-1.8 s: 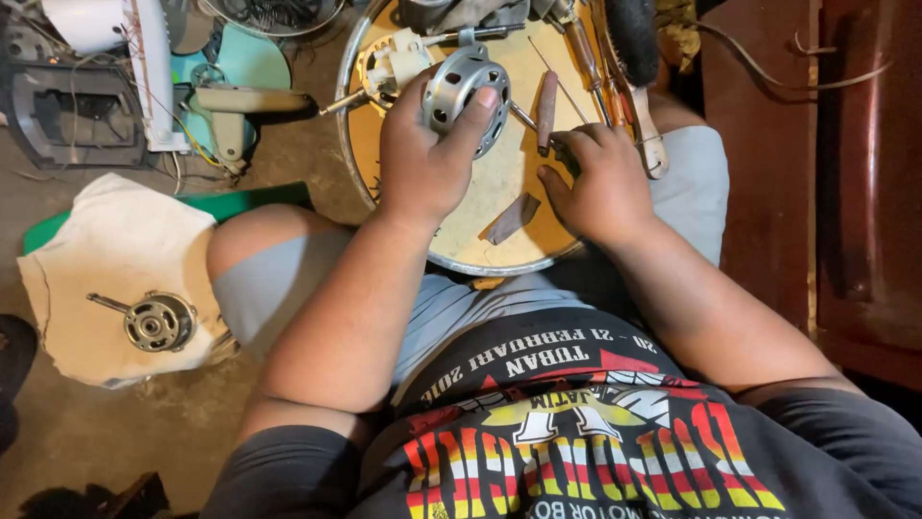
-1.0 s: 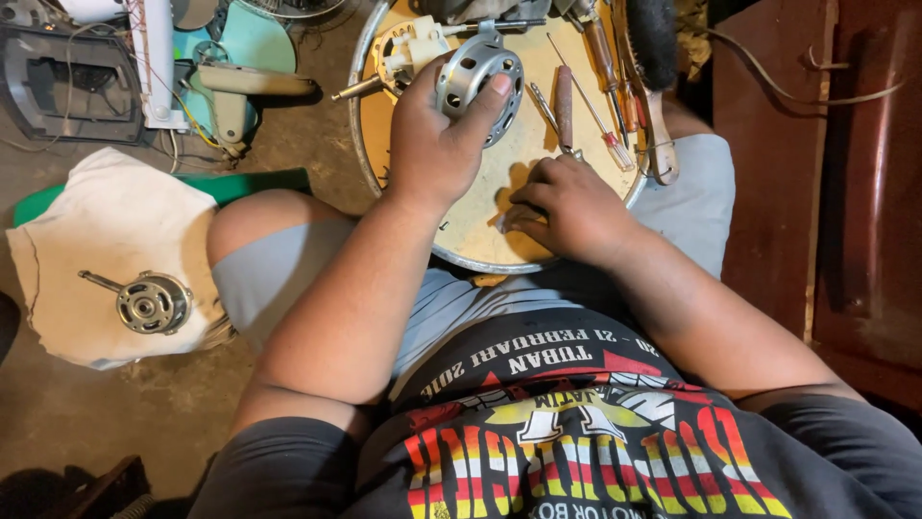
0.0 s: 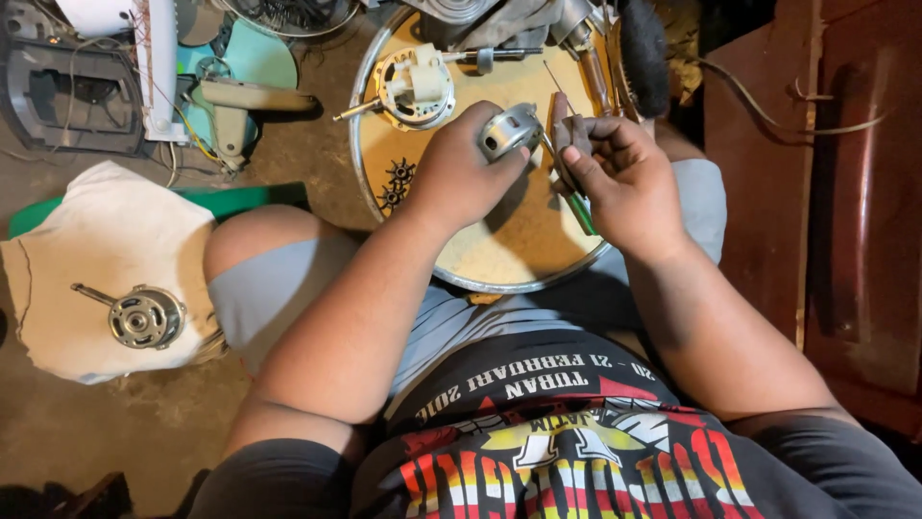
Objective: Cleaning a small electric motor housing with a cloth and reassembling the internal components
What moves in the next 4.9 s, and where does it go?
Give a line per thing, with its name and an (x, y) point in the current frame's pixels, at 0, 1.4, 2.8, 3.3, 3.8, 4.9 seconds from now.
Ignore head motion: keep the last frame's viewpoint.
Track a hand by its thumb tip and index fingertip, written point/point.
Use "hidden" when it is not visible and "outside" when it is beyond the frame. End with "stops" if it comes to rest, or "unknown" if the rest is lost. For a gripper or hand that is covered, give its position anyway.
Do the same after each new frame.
silver perforated motor housing cover: (510, 133) (502, 194) (491, 203) (505, 206) (503, 201) (494, 192)
folded piece of brown sandpaper: (571, 147) (525, 186) (506, 183) (515, 187) (512, 188) (518, 199)
left hand: (519, 150)/(506, 131) (513, 232)/(509, 179) (471, 224)/(476, 173) (481, 194)/(478, 181) (473, 201)/(481, 182) (482, 233)/(485, 160)
right hand: (573, 151)/(581, 131) (529, 191)/(537, 183) (502, 184)/(520, 188) (509, 187)/(524, 190) (508, 188)/(525, 191) (515, 198)/(533, 202)

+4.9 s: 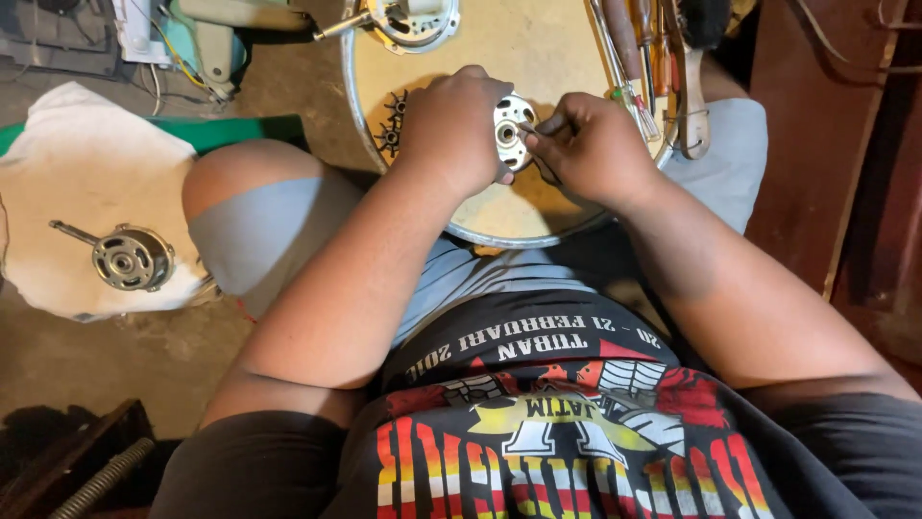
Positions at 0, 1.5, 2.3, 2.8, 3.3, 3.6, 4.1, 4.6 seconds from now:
silver perforated motor housing cover: (509, 133) (504, 128) (515, 138) (517, 137) (521, 138) (541, 122) (527, 129) (532, 136)
folded piece of brown sandpaper: (536, 141) (524, 113) (523, 107) (527, 118) (566, 121) (581, 151) (576, 150) (571, 157)
left hand: (493, 181)/(499, 93) (491, 177)/(497, 92) (486, 175)/(491, 119) (486, 179)/(487, 117) (502, 183)/(494, 110) (530, 159)/(519, 77) (529, 143)/(507, 89) (509, 108)/(501, 105)
right hand: (532, 141)/(553, 146) (518, 115)/(540, 117) (521, 104)/(540, 110) (525, 124)/(551, 127) (566, 114)/(584, 120) (585, 134)/(599, 139) (578, 134)/(589, 132) (573, 142)/(582, 141)

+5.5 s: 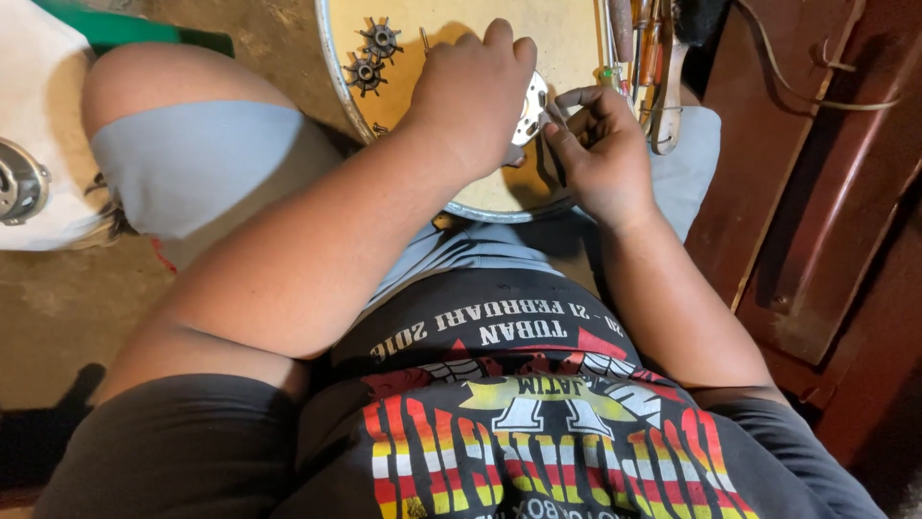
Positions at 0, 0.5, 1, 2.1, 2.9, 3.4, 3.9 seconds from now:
silver perforated motor housing cover: (530, 111) (533, 111) (541, 98) (534, 115) (581, 28) outside outside
folded piece of brown sandpaper: (553, 133) (544, 137) (531, 148) (558, 130) (551, 117) stops
left hand: (501, 149)/(501, 54) (486, 124)/(514, 66) (509, 112)/(515, 63) (482, 110)/(510, 72) (577, 64)/outside outside (572, 7)/outside
right hand: (550, 128)/(561, 105) (539, 121)/(559, 114) (541, 121)/(561, 134) (563, 120)/(576, 109) (577, 85)/(606, 10) unknown

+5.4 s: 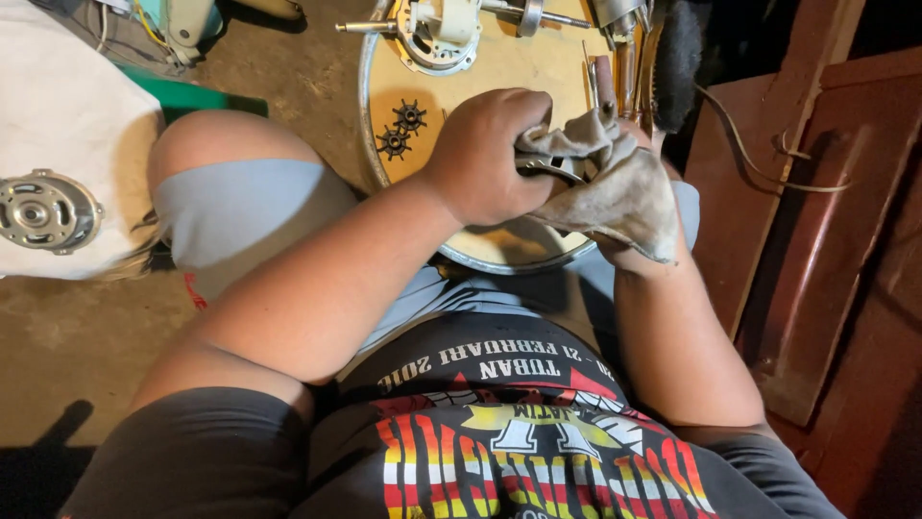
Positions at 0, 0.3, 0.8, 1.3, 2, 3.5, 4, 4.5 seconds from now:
silver perforated motor housing cover: (547, 167) (576, 163) (569, 158) (582, 146) (568, 170) hidden hidden hidden
gray cleaning cloth: (612, 180) (663, 163) (650, 170) (627, 154) (600, 121) (604, 145) (599, 174) (552, 143)
left hand: (548, 170)/(525, 140) (573, 173)/(585, 122) (571, 157)/(550, 137) (594, 213)/(632, 116) (590, 169)/(564, 193) (551, 118)/(509, 173) (575, 156)/(532, 165) (528, 94)/(493, 139)
right hand: (574, 198)/(580, 188) (591, 153)/(593, 147) (635, 132)/(649, 134) (608, 160)/(630, 123) (597, 148)/(621, 108) (605, 195)/(591, 100) (609, 159)/(591, 138) (535, 141)/(574, 108)

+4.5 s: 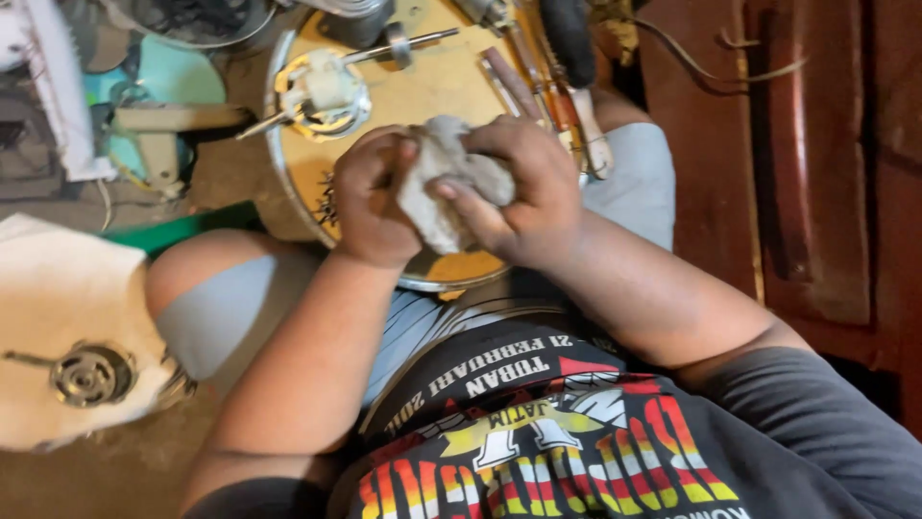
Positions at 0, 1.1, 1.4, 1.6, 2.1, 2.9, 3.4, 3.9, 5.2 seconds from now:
silver perforated motor housing cover: hidden (428, 152) (435, 150) (433, 147) (435, 138) (424, 140) (360, 124) (350, 123) (396, 233)
folded piece of brown sandpaper: hidden (476, 202) (476, 202) (476, 202) (476, 202) (476, 202) (476, 202) (476, 202) (497, 240)
gray cleaning cloth: (449, 180) (610, 42) (491, 11) (494, 23) (500, 59) hidden hidden hidden hidden
wooden brush with black bristles: (576, 75) (576, 75) (576, 75) (576, 75) (576, 75) (576, 75) (591, 88) (601, 96) (591, 174)
left hand: (418, 140)/(406, 188) (394, 118)/(402, 145) (411, 108)/(416, 146) (423, 114)/(408, 150) (425, 120)/(419, 130) (422, 123)/(413, 125) (320, 110)/(313, 80) (306, 105)/(298, 72) (489, 231)/(465, 220)
right hand: (439, 181)/(462, 139) (630, 42)/outside outside outside (492, 186)/(507, 149) (527, 171)/(529, 153) (538, 121)/(542, 96) (619, 43)/(634, 25) (626, 211)/(635, 179)

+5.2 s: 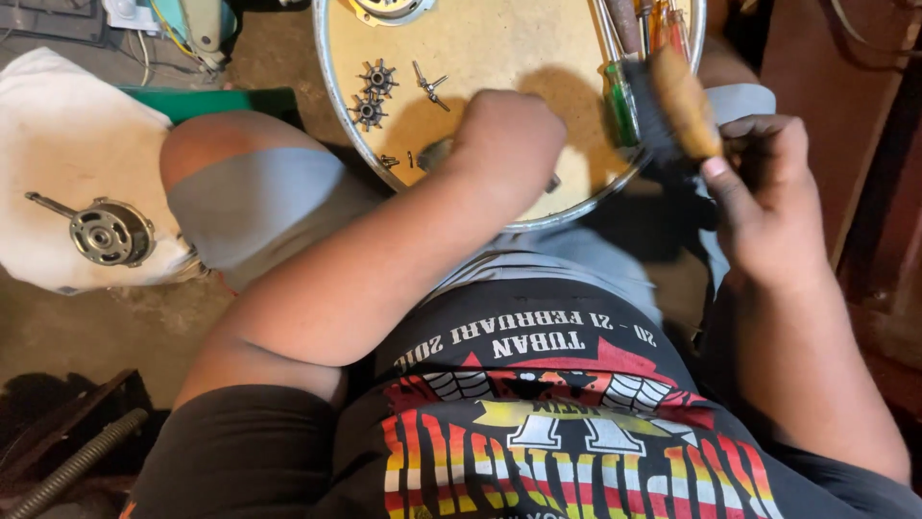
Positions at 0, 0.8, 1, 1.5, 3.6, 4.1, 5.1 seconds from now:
silver perforated motor housing cover: (436, 154) hidden hidden hidden (521, 17) (503, 86) (544, 84)
folded piece of brown sandpaper: (552, 182) (455, 62) (440, 34) (421, 29) hidden (420, 0) (420, 0)
gray cleaning cloth: hidden hidden hidden hidden hidden (563, 35) (639, 70)
wooden brush with black bristles: (689, 118) (523, 155) (594, 53) (523, 168) outside stops
left hand: (541, 170)/(516, 152) (390, 54)/(388, 57) (399, 48)/(392, 48) (437, 29)/(414, 37) (510, 47)/(507, 10) (515, 84)/(527, 55) (503, 58)/(503, 33)
right hand: (713, 173)/(737, 135) (563, 176)/(580, 172) (628, 90)/(646, 71) (592, 202)/(606, 175) unknown

